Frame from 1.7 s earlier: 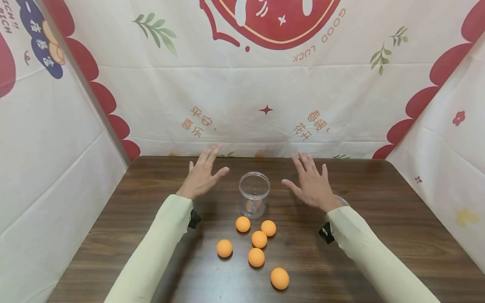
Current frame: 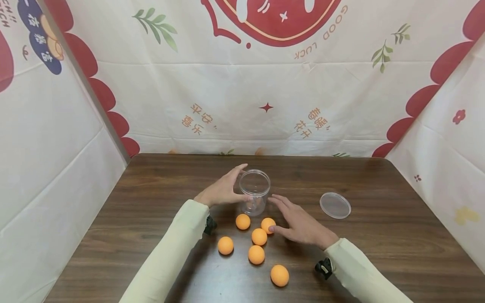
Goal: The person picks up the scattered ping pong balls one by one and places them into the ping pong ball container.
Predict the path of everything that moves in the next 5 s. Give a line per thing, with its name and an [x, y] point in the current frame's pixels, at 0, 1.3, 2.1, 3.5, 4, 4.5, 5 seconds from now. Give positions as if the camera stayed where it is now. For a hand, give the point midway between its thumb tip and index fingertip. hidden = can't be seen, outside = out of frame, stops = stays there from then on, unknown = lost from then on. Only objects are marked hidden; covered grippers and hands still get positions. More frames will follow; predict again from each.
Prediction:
orange ping pong ball: [268, 226] [269, 226] [274, 230] [275, 205] [265, 187] [254, 180] [252, 182]
right hand: [276, 212] [271, 229] [274, 235] [277, 209] [268, 193] [257, 184] [256, 185]

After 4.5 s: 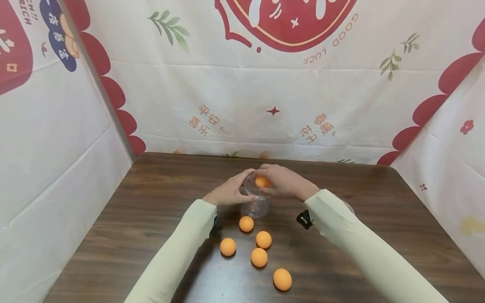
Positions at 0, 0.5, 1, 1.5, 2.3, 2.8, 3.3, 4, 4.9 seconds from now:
orange ping pong ball: [262, 182] [260, 183] [265, 202] stops
right hand: [263, 186] [261, 187] [261, 187] [260, 187] [272, 190] [273, 208] [271, 224] [268, 243] [271, 246]

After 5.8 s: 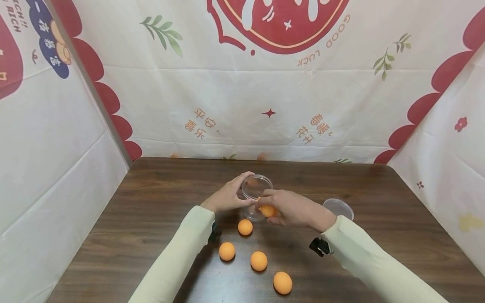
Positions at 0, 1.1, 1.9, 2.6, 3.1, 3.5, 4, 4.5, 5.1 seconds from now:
orange ping pong ball: [268, 210] [256, 187] [256, 187] [256, 188] [250, 210] stops
right hand: [268, 216] [257, 190] [257, 190] [256, 190] [256, 191] [257, 190] [263, 191] [266, 212] [273, 247]

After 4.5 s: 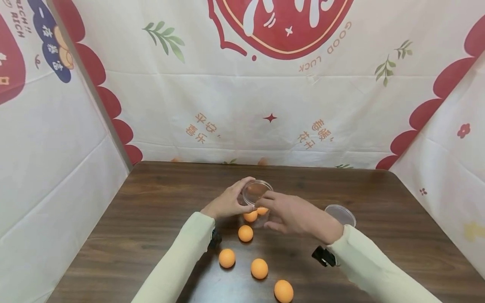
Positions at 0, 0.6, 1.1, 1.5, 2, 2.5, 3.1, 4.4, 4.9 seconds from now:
orange ping pong ball: [283, 291] [283, 291] [283, 291] [283, 291] [284, 293] [283, 284] [282, 265] [265, 196] [257, 193]
right hand: [266, 218] [274, 254] [273, 283] [275, 286] outside [283, 293] [281, 270] [263, 199] [257, 199]

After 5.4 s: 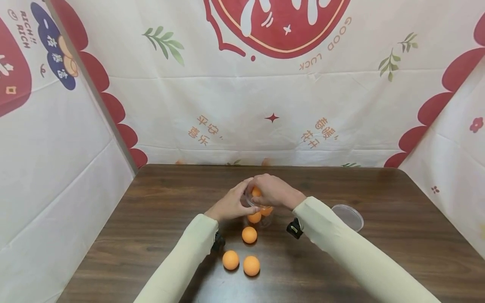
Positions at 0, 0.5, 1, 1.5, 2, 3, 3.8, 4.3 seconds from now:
right hand: [258, 198] [258, 200] [257, 198] [257, 198] [259, 196] [255, 246] [262, 247] [267, 236]

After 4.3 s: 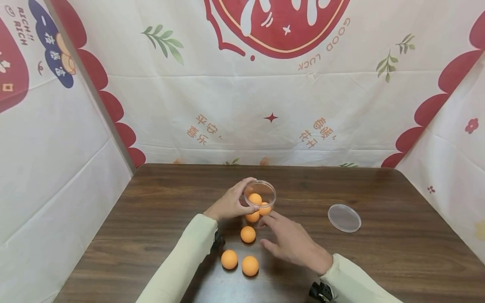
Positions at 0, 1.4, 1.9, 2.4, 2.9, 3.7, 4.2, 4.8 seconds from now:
left hand: [265, 194] [265, 193] [265, 193] [264, 193] [260, 192] [253, 216] [261, 234] [264, 243]
right hand: [266, 236] [273, 194] [269, 195] stops

